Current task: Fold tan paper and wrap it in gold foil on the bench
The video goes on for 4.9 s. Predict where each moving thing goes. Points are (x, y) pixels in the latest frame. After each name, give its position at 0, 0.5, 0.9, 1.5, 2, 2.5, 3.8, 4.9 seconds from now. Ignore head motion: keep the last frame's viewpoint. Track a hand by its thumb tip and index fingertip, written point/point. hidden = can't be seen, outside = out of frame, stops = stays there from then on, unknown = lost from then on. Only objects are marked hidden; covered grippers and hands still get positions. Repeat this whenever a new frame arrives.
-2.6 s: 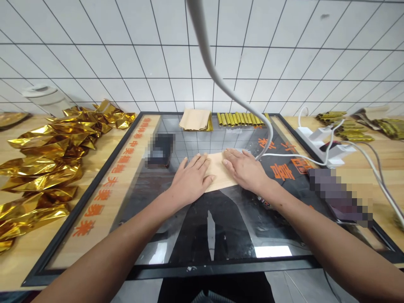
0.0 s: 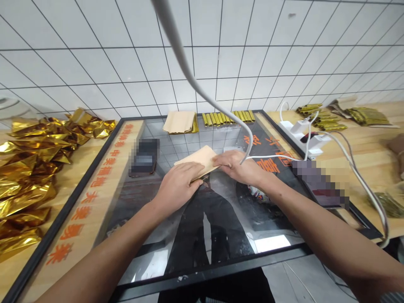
tan paper sheet with gold foil backing: (198, 163) (203, 162) (202, 172) (203, 175) (204, 175) (206, 173) (200, 176) (201, 172)
left hand: (199, 178)/(205, 172) (195, 180)/(202, 173) (199, 181)/(204, 174) (210, 187)/(203, 163) (209, 189)/(196, 162) (208, 190)/(197, 163) (208, 186)/(200, 163) (201, 174)/(199, 159)
right hand: (219, 165)/(213, 166) (217, 172)/(212, 173) (218, 183)/(214, 181) (206, 185)/(202, 160) (211, 175)/(210, 155) (212, 174)/(212, 154) (205, 179)/(201, 161) (206, 172)/(205, 157)

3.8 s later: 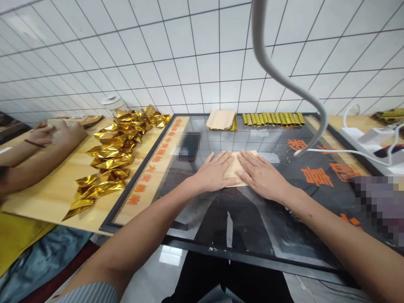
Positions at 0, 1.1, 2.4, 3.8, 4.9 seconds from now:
tan paper sheet with gold foil backing: (234, 170) (235, 167) (240, 166) stops
left hand: (241, 181)/(235, 158) (235, 168)/(234, 155) (234, 173)/(229, 157) (257, 204)/(255, 182) (257, 204)/(256, 181)
right hand: (239, 173)/(237, 156) (241, 168)/(241, 154) (253, 172)/(253, 156) (260, 171)/(252, 156) (251, 170)/(243, 155)

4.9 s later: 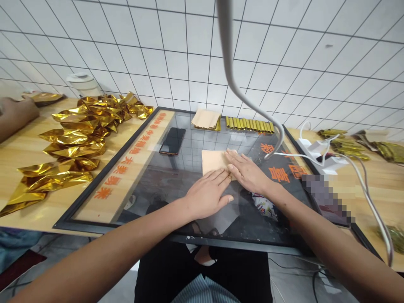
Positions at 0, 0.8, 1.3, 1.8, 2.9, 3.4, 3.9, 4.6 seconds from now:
left hand: (233, 197)/(233, 177) (221, 184)/(224, 171) (208, 170)/(209, 162) (200, 174)/(205, 165) (204, 183)/(210, 176) (204, 169)/(205, 160) (205, 168)/(205, 153) (204, 175)/(204, 151)

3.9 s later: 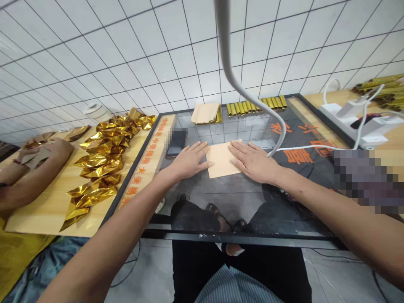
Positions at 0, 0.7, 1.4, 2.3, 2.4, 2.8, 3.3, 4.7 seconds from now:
left hand: (211, 163)/(210, 148) (212, 170)/(208, 146) (211, 173)/(210, 149) (218, 196)/(218, 178) (219, 197)/(218, 178) (218, 195)/(217, 178) (218, 196)/(220, 182) (219, 196)/(220, 180)
right hand: (233, 161)/(229, 148) (232, 161)/(229, 148) (232, 161)/(228, 148) (227, 176)/(220, 157) (220, 189)/(215, 169) (233, 165)/(231, 150) (237, 166)/(236, 150) (223, 154)/(222, 144)

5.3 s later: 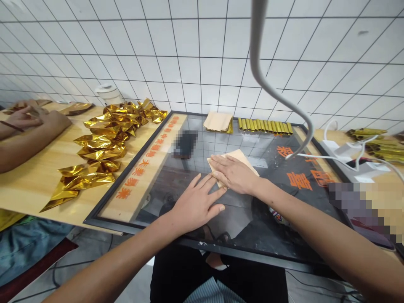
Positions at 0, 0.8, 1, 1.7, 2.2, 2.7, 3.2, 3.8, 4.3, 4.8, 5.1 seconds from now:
left hand: (223, 206)/(226, 190) (223, 207)/(225, 190) (221, 201)/(224, 188) (211, 175)/(213, 171) (211, 177)/(213, 172) (211, 176)/(213, 172) (219, 181)/(218, 168) (218, 180)/(217, 167) (221, 184)/(218, 167) stops
right hand: (213, 174)/(209, 162) (213, 172)/(208, 160) (211, 174)/(206, 163) (210, 170)/(210, 156) (223, 161)/(225, 151) (235, 161)/(233, 152) (241, 163)/(240, 152) (231, 172)/(230, 158) (241, 165)/(243, 148) (248, 171)/(253, 149) (238, 167)/(236, 147)

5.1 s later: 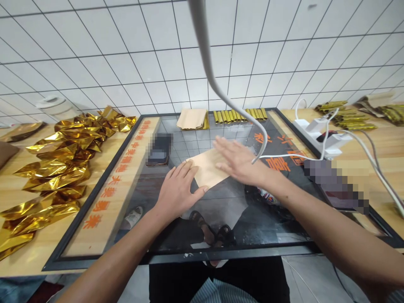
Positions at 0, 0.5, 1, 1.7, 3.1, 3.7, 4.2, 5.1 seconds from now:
tan paper sheet with gold foil backing: (211, 168) (212, 170) (214, 172) (217, 173) (221, 175) (220, 174) (216, 167) (216, 165)
left hand: (204, 186)/(200, 169) (208, 192)/(210, 177) (202, 192)/(218, 188) (201, 192)/(220, 188) (206, 197)/(218, 195) (212, 176)/(206, 185) (218, 176)/(222, 162) (225, 183)/(222, 172)
right hand: (217, 165)/(212, 144) (219, 164)/(216, 151) (211, 174)/(202, 159) (203, 181)/(193, 167) (200, 179)/(193, 162) (209, 162)/(204, 150) (208, 164)/(204, 145) (228, 148)/(224, 136)

